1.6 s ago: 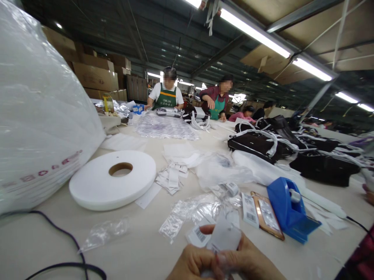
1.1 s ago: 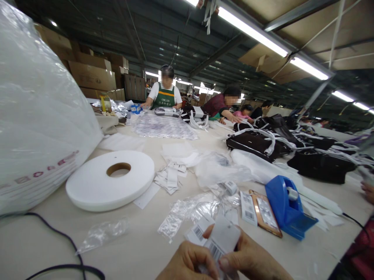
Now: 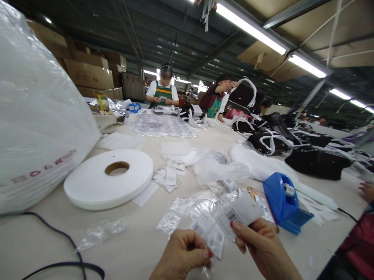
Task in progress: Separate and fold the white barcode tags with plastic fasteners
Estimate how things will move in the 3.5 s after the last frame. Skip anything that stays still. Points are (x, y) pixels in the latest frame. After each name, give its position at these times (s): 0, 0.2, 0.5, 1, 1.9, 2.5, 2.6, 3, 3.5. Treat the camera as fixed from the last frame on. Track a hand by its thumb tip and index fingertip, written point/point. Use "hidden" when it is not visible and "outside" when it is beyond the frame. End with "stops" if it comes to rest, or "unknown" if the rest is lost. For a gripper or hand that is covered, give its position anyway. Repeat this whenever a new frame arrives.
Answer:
white barcode tag in clear sleeve: (238, 215) (242, 215) (236, 222) (233, 220) (231, 220) (230, 224) (230, 224) (232, 225) (230, 230)
left hand: (213, 255)/(208, 255) (212, 261)/(210, 260) (214, 267)/(213, 266) (215, 269)/(212, 266) (217, 267)/(212, 267) (215, 265)/(211, 265) (215, 266)/(210, 264) (213, 263)/(209, 263) (215, 263)/(209, 262)
right hand: (231, 222)/(233, 228) (233, 224)/(237, 235) (226, 230)/(234, 246) (223, 228)/(231, 240) (219, 226)/(229, 244) (219, 231)/(227, 245) (220, 231)/(228, 247) (224, 234)/(232, 249) (223, 237)/(229, 255)

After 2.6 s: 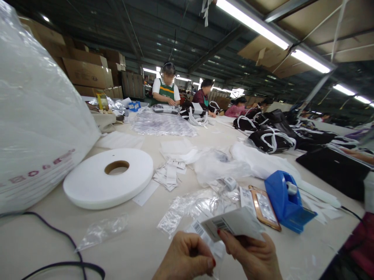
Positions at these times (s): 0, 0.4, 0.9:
right hand: (220, 231)/(229, 247) (224, 234)/(233, 250) (223, 238)/(231, 255)

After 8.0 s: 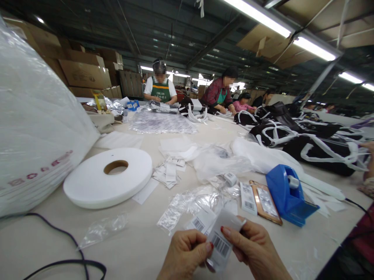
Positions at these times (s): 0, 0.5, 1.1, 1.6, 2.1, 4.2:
white barcode tag in clear sleeve: (223, 239) (215, 247) (209, 256) (209, 255) (205, 258) (213, 263)
left hand: (216, 243)/(214, 252) (213, 240)/(209, 250) (212, 240)/(208, 250) (212, 238)/(207, 250) (207, 234)/(204, 243) (211, 241)/(210, 241)
right hand: (222, 227)/(224, 238) (225, 224)/(226, 230) (216, 239)/(222, 252) (218, 235)/(222, 247) (215, 248)/(218, 237) unknown

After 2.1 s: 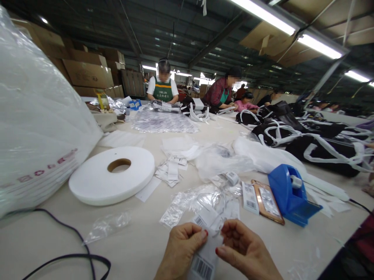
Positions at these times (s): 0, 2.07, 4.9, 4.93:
white barcode tag in clear sleeve: (207, 254) (215, 260) hidden hidden
left hand: (209, 231)/(206, 241) (213, 238)/(212, 239) unknown

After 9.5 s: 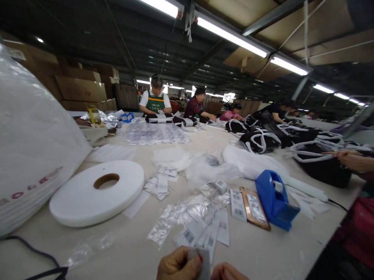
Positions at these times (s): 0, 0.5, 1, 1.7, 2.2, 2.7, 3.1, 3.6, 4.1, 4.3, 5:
white barcode tag in clear sleeve: hidden (251, 215) (252, 206) stops
small clear plastic sleeve: (162, 228) (162, 228) (162, 228) (162, 219) (161, 216) (168, 231) (177, 249) (186, 266) (182, 274) (188, 264) hidden

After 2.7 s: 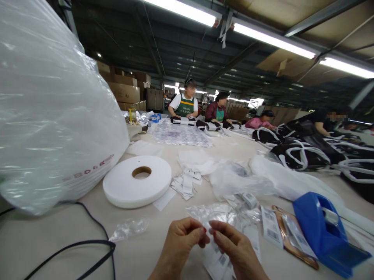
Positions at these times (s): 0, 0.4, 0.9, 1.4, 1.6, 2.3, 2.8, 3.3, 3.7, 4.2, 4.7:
small clear plastic sleeve: (207, 236) (220, 258) (231, 279) outside (231, 277) hidden hidden hidden outside outside outside
white barcode tag with plastic fastener: hidden hidden hidden hidden hidden (221, 239) (220, 237) (219, 239) (223, 241) (219, 242) (227, 252)
left hand: (206, 229)/(206, 236) (223, 252)/(221, 260) (232, 264)/outside (227, 275)/(217, 270) (223, 261)/(218, 264) outside outside outside outside (218, 262)/(216, 265) (228, 276)/(224, 274)
right hand: (215, 231)/(213, 226) (222, 241)/(227, 253) (247, 262)/(235, 253) (227, 272)/(225, 270) (242, 262)/(235, 250) (232, 221)/(227, 218) (225, 213)/(225, 211) (248, 206)/(244, 208) (251, 203)/(247, 207) (253, 205)/(245, 208) (259, 210)/(250, 213)

